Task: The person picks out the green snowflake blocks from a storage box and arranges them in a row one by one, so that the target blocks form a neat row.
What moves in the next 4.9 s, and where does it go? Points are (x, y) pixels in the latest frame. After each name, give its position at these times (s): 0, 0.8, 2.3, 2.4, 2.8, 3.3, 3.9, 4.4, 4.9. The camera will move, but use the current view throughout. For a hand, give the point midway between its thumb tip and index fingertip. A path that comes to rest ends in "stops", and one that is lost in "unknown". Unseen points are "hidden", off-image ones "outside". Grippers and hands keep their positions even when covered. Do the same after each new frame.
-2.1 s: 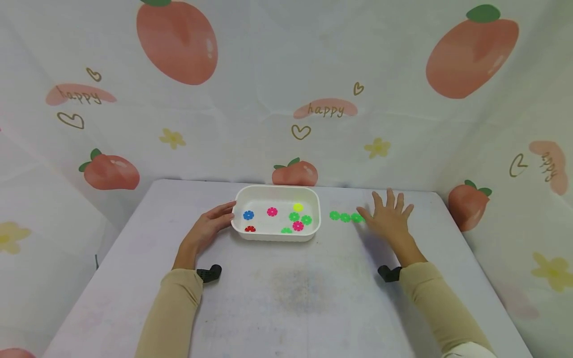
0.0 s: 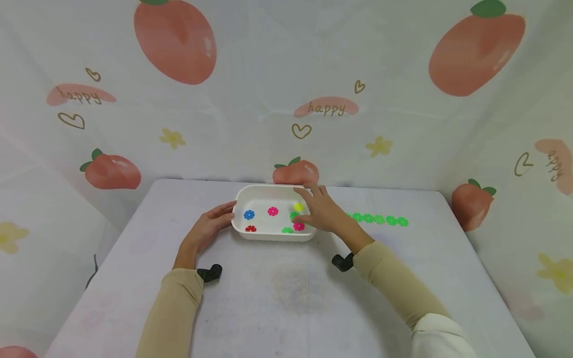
green snowflake block: (287, 231) (287, 231) (274, 207) (275, 206) (286, 201) (307, 200) (333, 197) (352, 199) (373, 201)
right hand: (292, 206) (283, 224) (270, 211) (272, 206) (283, 201) (306, 199) (332, 195) (352, 197) (375, 199)

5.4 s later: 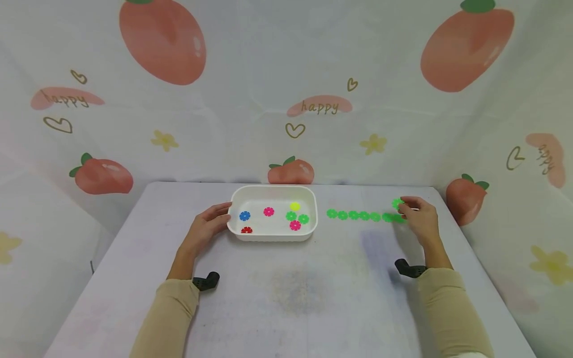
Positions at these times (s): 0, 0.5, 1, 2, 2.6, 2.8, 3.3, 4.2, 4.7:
green snowflake block: (397, 204) (408, 215) (410, 217) hidden hidden (410, 219) stops
right hand: (401, 202) (413, 212) (414, 216) (393, 191) (365, 190) (357, 189) (339, 190) (301, 196) (279, 202)

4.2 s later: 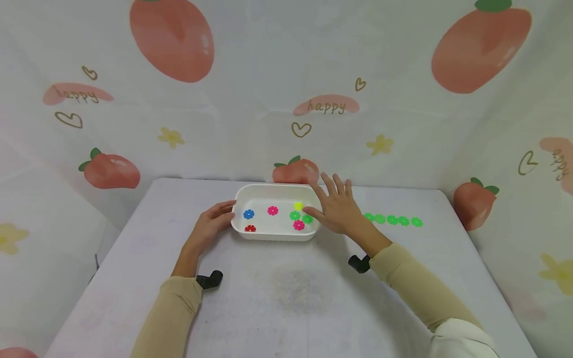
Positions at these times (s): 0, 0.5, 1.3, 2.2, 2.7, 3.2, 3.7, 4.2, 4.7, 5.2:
green snowflake block: (295, 216) hidden hidden (284, 216) (282, 215) (279, 209) (291, 201) (312, 198) (332, 198) (350, 202)
right hand: (305, 196) (283, 201) (269, 201) (275, 214) (276, 219) (273, 213) (285, 202) (309, 195) (330, 195) (350, 199)

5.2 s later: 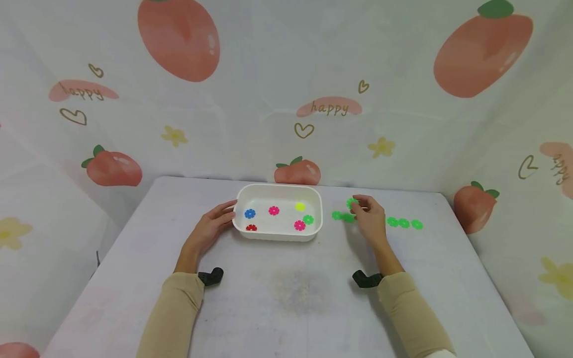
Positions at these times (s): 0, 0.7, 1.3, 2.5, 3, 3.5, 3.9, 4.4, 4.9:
green snowflake block: (352, 203) (376, 208) (401, 215) (429, 223) stops
right hand: (351, 200) (376, 205) (406, 213) (435, 222) (433, 221) (414, 204) (390, 198) (364, 191) (339, 194)

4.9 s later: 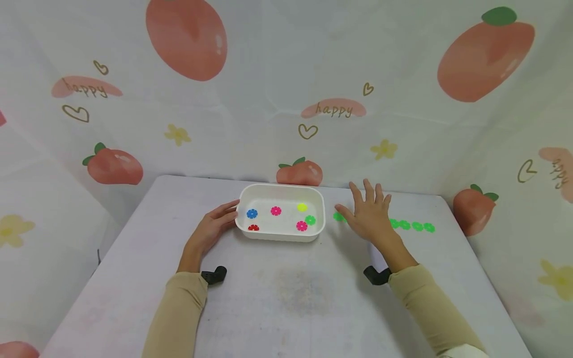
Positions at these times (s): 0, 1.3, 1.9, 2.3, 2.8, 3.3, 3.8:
green snowflake block: (311, 220) hidden hidden hidden (289, 222) (289, 216) (289, 217)
right hand: (343, 195) (287, 200) (278, 202) (274, 202) (276, 203) (280, 212) (283, 216)

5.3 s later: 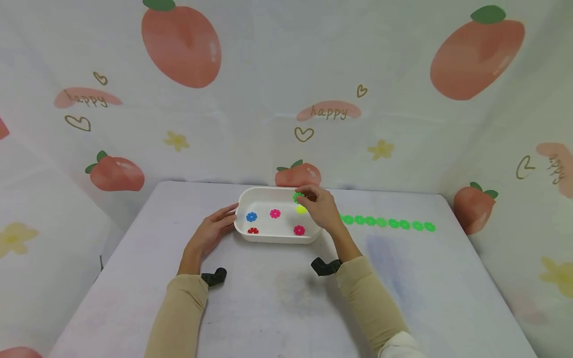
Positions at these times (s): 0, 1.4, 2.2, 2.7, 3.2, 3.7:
green snowflake block: (298, 197) (350, 198) (387, 206) (410, 213) (429, 218) (442, 224)
right hand: (293, 196) (350, 196) (388, 203) (414, 210) (435, 217) (448, 224)

